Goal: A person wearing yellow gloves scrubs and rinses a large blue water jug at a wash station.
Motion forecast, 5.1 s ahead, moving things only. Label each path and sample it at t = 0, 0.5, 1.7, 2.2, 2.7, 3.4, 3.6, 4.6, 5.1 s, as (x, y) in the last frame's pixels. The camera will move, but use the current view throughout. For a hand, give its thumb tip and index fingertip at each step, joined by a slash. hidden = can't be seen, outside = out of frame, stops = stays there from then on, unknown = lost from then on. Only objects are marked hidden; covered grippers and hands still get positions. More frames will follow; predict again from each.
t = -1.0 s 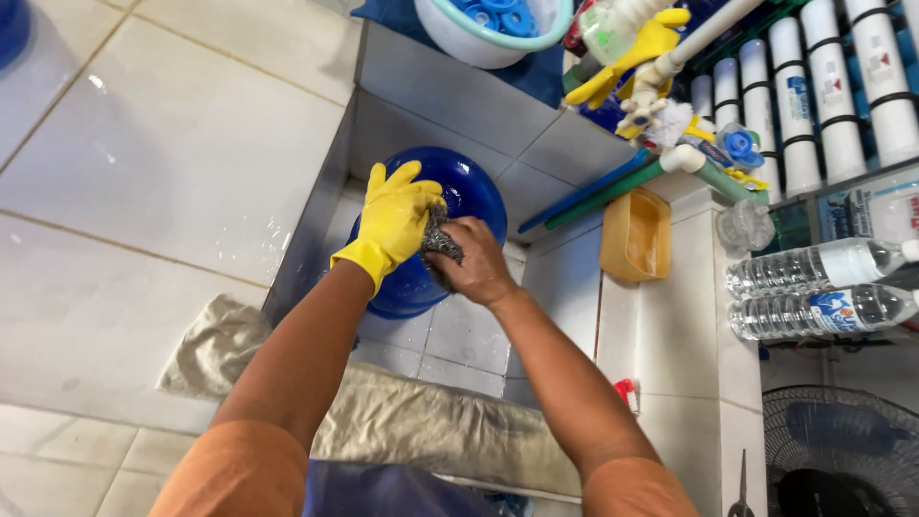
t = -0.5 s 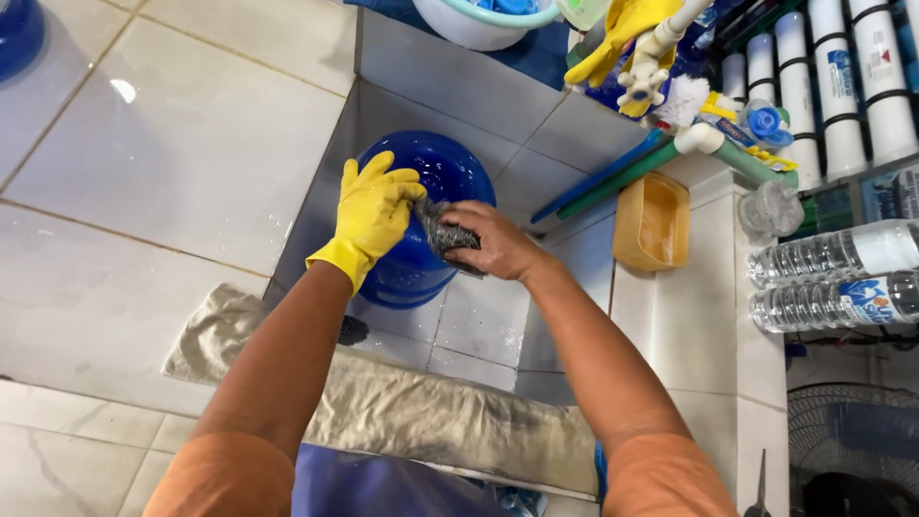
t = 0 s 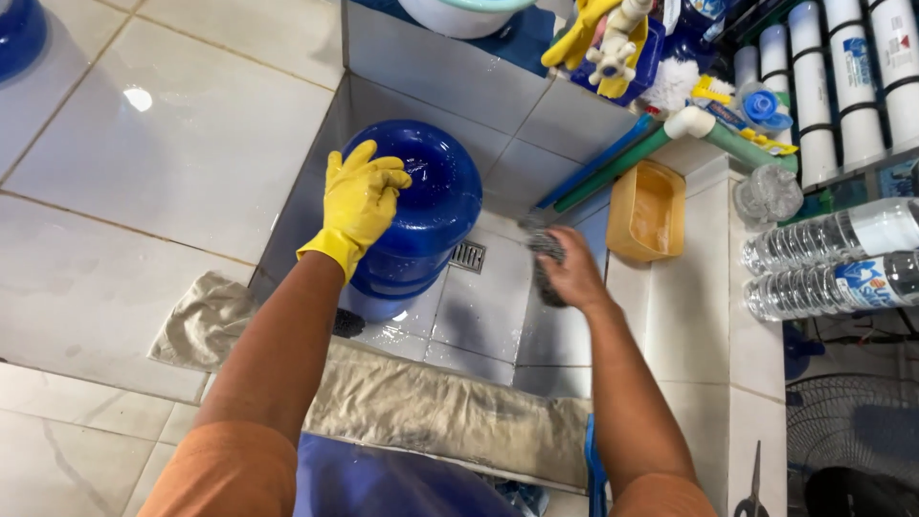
large blue water jug: (408, 205) (410, 211) (380, 194) (366, 191) (393, 246) (391, 197) (376, 191) (382, 213) (369, 174)
steel wool scrubber: (547, 263) (632, 308) (621, 313) stops
left hand: (393, 189)/(406, 187) (385, 191)/(403, 190) (387, 164)/(388, 159) (360, 160)/(367, 155) (371, 241)/(384, 239) (392, 156)/(391, 144) (377, 166)/(381, 151) (376, 184)/(376, 173) (366, 142)/(369, 136)
right hand: (540, 259)/(545, 232) (603, 302)/(626, 289) (405, 187)/(415, 174) (377, 186)/(382, 169) (406, 175)/(412, 163) (418, 176)/(431, 168) (380, 185)/(405, 161) (419, 181)/(412, 156) (354, 156)/(366, 140)

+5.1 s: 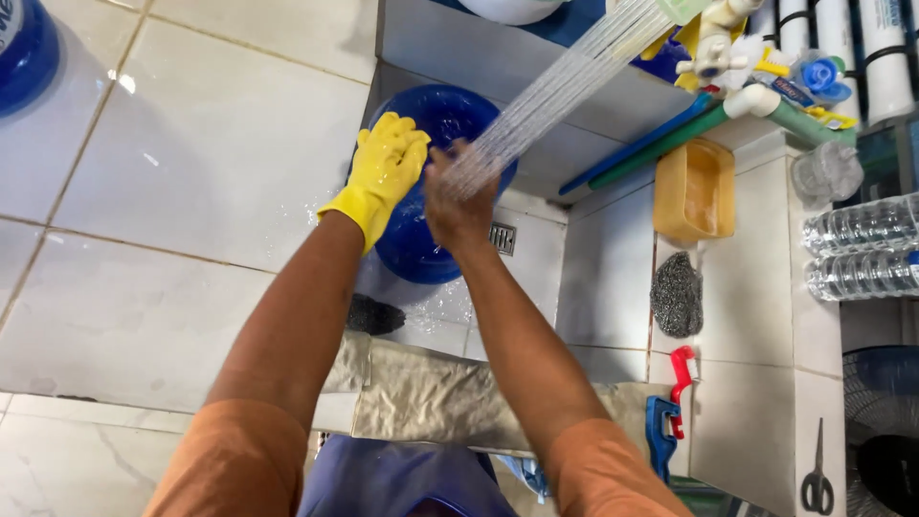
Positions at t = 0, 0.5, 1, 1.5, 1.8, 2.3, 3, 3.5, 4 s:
large blue water jug: (435, 180) (449, 189) (468, 205) (456, 185) (457, 219) (480, 245) (463, 213) (499, 239) (512, 269)
left hand: (424, 143)/(424, 135) (433, 183)/(436, 181) (462, 178)/(465, 168) (438, 151)/(441, 139) (443, 201)/(440, 193) (478, 231)/(474, 214) (441, 207)/(439, 178) (402, 209)/(394, 209) (422, 227)/(415, 259)
right hand: (431, 168)/(439, 149) (496, 143)/(508, 133) (476, 187)/(475, 174) (432, 206)/(434, 180) (500, 177)/(497, 179) (538, 208)/(567, 177) (727, 44)/(731, 69) (578, 221)/(590, 219) (598, 250)/(599, 258)

